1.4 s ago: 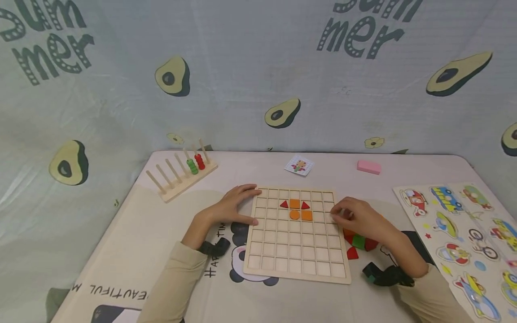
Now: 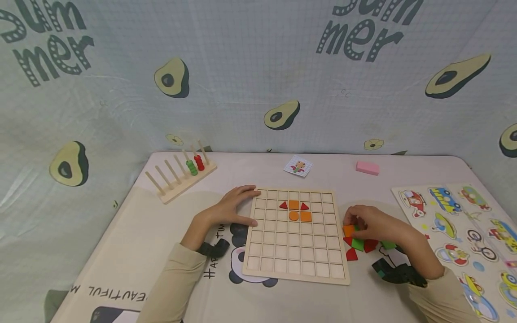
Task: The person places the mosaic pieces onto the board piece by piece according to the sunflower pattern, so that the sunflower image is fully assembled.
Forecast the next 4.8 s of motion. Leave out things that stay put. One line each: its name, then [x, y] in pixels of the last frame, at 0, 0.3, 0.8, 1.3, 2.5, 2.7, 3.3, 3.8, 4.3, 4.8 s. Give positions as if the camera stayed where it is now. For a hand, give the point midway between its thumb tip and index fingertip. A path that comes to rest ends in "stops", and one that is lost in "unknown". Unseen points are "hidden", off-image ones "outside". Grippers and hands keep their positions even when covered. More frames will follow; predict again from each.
orange square tile: [349, 231] [349, 231] [346, 225] [332, 217] [293, 214] [288, 212] [281, 215] stops
right hand: [343, 232] [343, 232] [341, 227] [328, 219] [288, 212] [282, 211] [277, 213] [279, 215] [280, 217] [290, 216]

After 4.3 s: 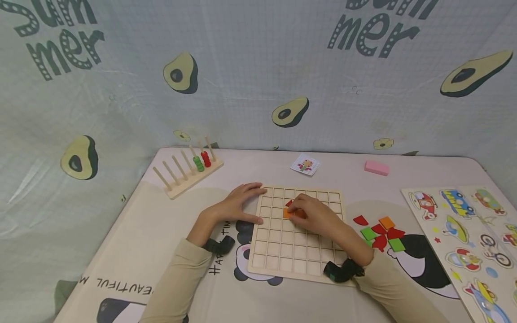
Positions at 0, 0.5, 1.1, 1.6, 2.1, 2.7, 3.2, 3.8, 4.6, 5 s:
right hand: [286, 216] [297, 215] [319, 215] [339, 224] [350, 244] [351, 239] [364, 231] [378, 225] [377, 222] [373, 223]

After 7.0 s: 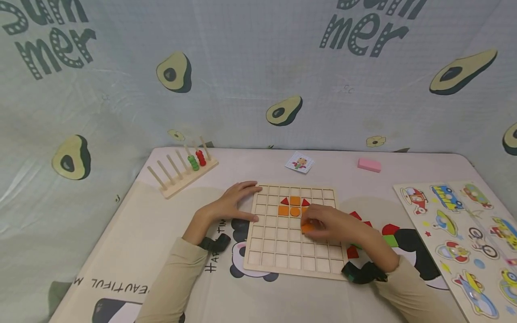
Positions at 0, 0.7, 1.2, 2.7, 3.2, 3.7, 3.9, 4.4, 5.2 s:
orange square tile: [308, 229] [298, 223] stops
red triangle tile: hidden hidden hidden hidden [349, 235] [352, 230] [353, 231] [351, 229] [346, 225]
right hand: [300, 230] [293, 226] [291, 227] [333, 230] [343, 239] [344, 235] [347, 235] [345, 233] [341, 230]

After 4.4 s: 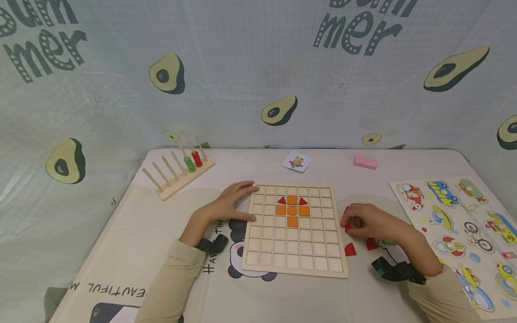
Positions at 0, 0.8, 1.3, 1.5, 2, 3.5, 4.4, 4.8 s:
red triangle tile: [348, 227] [343, 223] [329, 223] [320, 224] [308, 224] [303, 221] stops
right hand: [343, 231] [338, 228] [323, 228] [314, 230] [305, 231] [309, 223] [344, 221] [361, 217]

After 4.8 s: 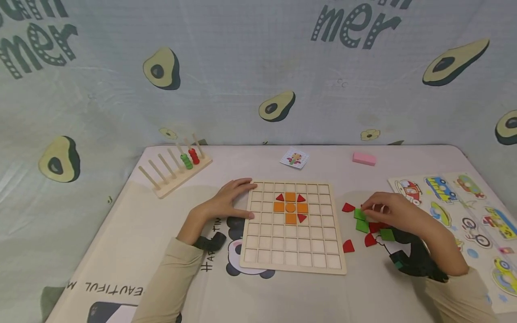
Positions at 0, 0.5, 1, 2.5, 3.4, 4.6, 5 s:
red triangle tile: [374, 227] [374, 227] [374, 227] [370, 225] [367, 220] [316, 220] [300, 219]
right hand: [360, 214] [375, 218] [376, 221] [367, 221] [360, 221] [312, 224] [295, 223]

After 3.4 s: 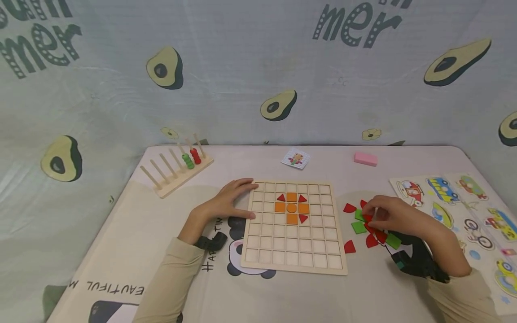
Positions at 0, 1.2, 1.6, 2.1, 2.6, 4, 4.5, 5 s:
red triangle tile: [368, 221] [318, 220] [301, 219] [285, 217] stops
right hand: [362, 222] [313, 224] [296, 223] [281, 221] [277, 221] [290, 221] [316, 219] [333, 214]

